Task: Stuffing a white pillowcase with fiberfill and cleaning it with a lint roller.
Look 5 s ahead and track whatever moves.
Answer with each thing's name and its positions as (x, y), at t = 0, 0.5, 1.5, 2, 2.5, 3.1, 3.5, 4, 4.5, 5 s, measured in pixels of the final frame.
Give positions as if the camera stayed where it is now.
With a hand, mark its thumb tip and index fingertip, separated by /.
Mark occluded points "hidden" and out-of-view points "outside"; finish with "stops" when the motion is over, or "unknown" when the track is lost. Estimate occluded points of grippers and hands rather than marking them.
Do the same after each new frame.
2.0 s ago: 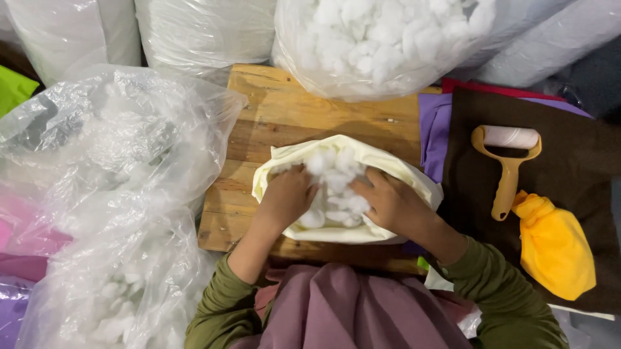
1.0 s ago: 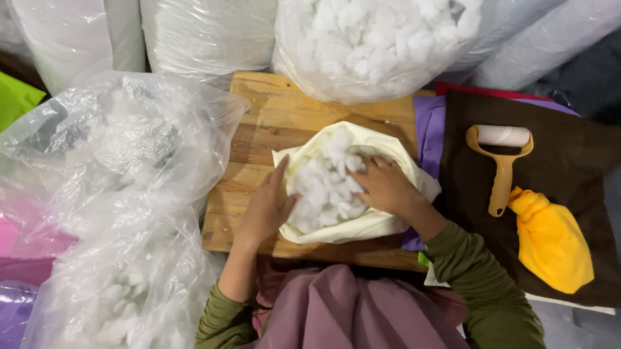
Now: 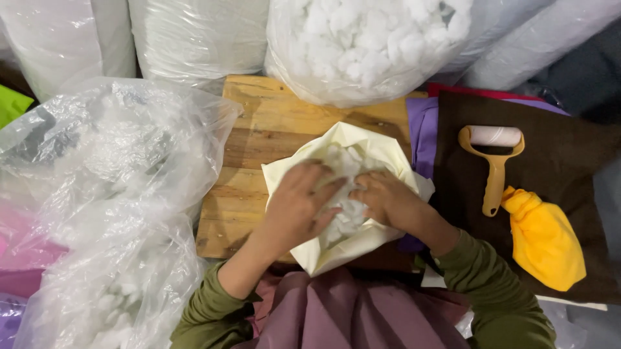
cream-white pillowcase: (343, 196) (344, 192) (345, 200) (350, 195) (355, 191) (356, 193) (354, 191) (354, 184) (354, 179) (350, 176)
left hand: (344, 210)/(344, 182) (326, 205)/(329, 187) (363, 216)/(367, 192) (345, 216)/(357, 190) (315, 200)/(324, 175) (308, 184)/(292, 161) (274, 171)/(281, 145) (323, 170)/(308, 153) (320, 204)/(350, 128) (368, 62)/outside
right hand: (360, 215)/(350, 194) (383, 201)/(378, 179) (370, 203)/(377, 206) (389, 206)/(378, 190) (379, 198)/(363, 186) (343, 227)/(330, 205) (343, 209)/(327, 198) (368, 223)/(351, 155) (377, 188)/(370, 118) (387, 44)/outside

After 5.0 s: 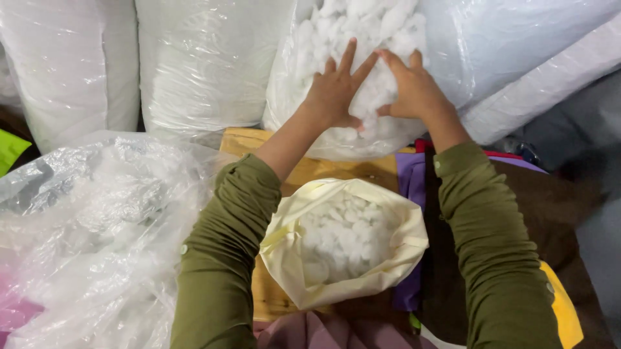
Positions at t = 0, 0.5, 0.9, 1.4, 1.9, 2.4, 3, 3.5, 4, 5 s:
cream-white pillowcase: (343, 242) (343, 242) (343, 242) (343, 242) (343, 242) (343, 242) (346, 242) (348, 241) (346, 252) (344, 258)
handful of white fiberfill: (380, 82) (405, 38) (431, 131) (358, 233) (352, 237) (355, 236) hidden hidden hidden hidden
left hand: (360, 130)/(374, 53) (351, 104)/(360, 66) (349, 118)/(350, 73) (342, 251)/(369, 214) (349, 249)/(363, 194) (340, 266)/(356, 198) (322, 219)/(317, 209) (335, 276)/(339, 236) (318, 244)/(324, 221) (327, 268)/(331, 243)
right hand: (376, 117)/(381, 48) (414, 49)/(416, 31) (401, 192)/(403, 154) (370, 245)/(355, 229) (352, 258)/(343, 227) (363, 252)/(365, 209) (378, 241)/(373, 228) (378, 278)/(372, 253) (348, 269)/(348, 253) (370, 298)/(354, 259)

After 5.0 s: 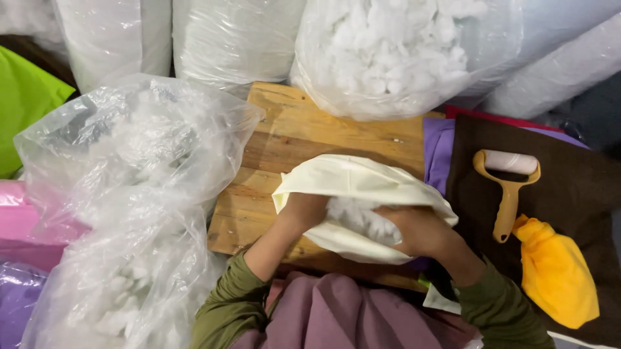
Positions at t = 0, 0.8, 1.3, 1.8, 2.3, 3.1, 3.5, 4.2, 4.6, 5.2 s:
cream-white pillowcase: (361, 207) (360, 195) (362, 201) (379, 194) (363, 195) (367, 198) (369, 208) stops
handful of white fiberfill: hidden hidden hidden hidden hidden hidden hidden outside (533, 19) (373, 204)
left hand: (343, 216)/(349, 193) (354, 193)/(358, 180) (301, 185)/(292, 176) (306, 169)/(309, 166) (302, 180)/(311, 177) (299, 199)/(333, 124) (350, 133)/(370, 71) (378, 49)/outside (395, 110)/outside (365, 227)/(371, 193)
right hand: (383, 247)/(371, 211) (361, 206)/(361, 183) (425, 204)/(437, 218) (480, 190)/(469, 226) (412, 196)/(443, 186) (436, 217)/(431, 163) (395, 32)/outside outside (531, 22)/(548, 12) (377, 211)/(386, 207)

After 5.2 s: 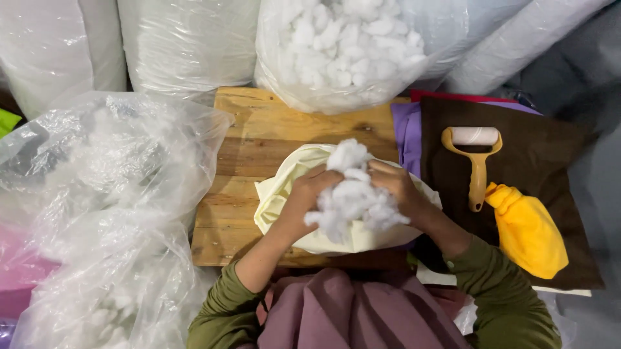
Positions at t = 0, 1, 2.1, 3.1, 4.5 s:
handful of white fiberfill: (353, 194) (350, 196) (347, 179) (368, 187) hidden
left hand: (349, 217)/(350, 183) (336, 209)/(346, 186) (343, 184)/(349, 161) (340, 195)/(353, 163) (321, 173)/(315, 169)
right hand: (358, 200)/(367, 195) (378, 202)/(365, 189) (358, 211)/(367, 192) (410, 182)/(401, 174) (415, 179)/(417, 166)

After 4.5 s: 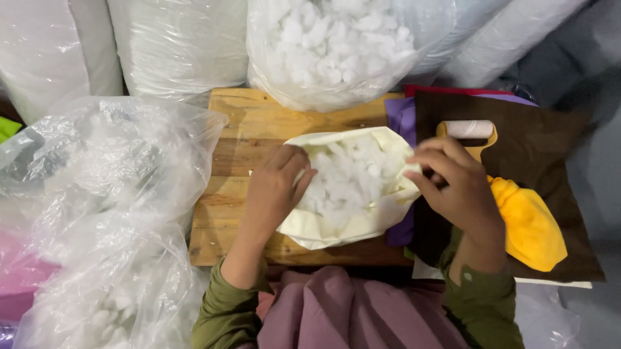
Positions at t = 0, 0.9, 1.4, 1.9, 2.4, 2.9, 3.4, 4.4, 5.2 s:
cream-white pillowcase: (344, 189) (343, 192) (341, 195) (347, 181) (346, 175) (340, 177) (339, 173) (338, 187) (321, 180)
left hand: (314, 170)/(307, 167) (341, 200)/(347, 180) (274, 196)/(253, 183) (275, 180)/(267, 148) (280, 181)/(271, 167) (263, 136)/(259, 111) (324, 191)/(336, 151) (337, 206)/(337, 171) (311, 198)/(320, 179)
right hand: (407, 174)/(408, 161) (343, 194)/(345, 173) (436, 167)/(432, 156) (431, 171)/(432, 163) (449, 166)/(451, 149) (373, 200)/(342, 155) (350, 179)/(352, 163) (347, 186)/(350, 170) (338, 222)/(329, 187)

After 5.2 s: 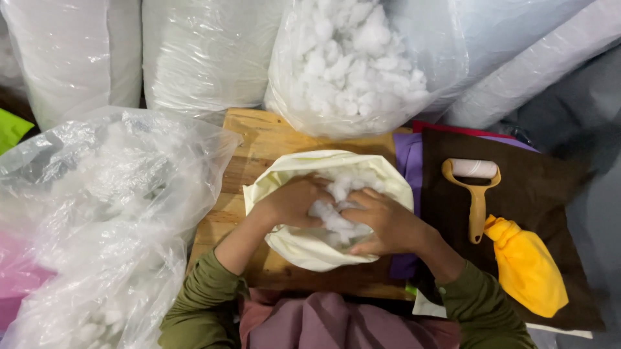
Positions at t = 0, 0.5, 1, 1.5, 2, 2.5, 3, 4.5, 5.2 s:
cream-white pillowcase: (333, 208) (353, 208) (351, 211) (356, 213) (350, 203) stops
handful of white fiberfill: hidden hidden hidden (364, 46) (379, 7) (459, 74) (385, 200) (358, 188) (350, 189)
left hand: (322, 226)/(331, 207) (319, 234)/(320, 206) (331, 220)/(335, 196) (312, 168)/(320, 173) (320, 150)/(326, 137) (336, 153)/(312, 77) (380, 229)/(390, 145) (331, 179)/(373, 157) (333, 160)/(341, 142)
right hand: (349, 253)/(341, 216) (369, 235)/(365, 209) (371, 196)/(367, 179) (348, 95)/(311, 67) (393, 30)/(388, 10) (487, 153)/(569, 45) (371, 202)/(379, 195) (380, 190)/(376, 167) (384, 200)/(380, 191)

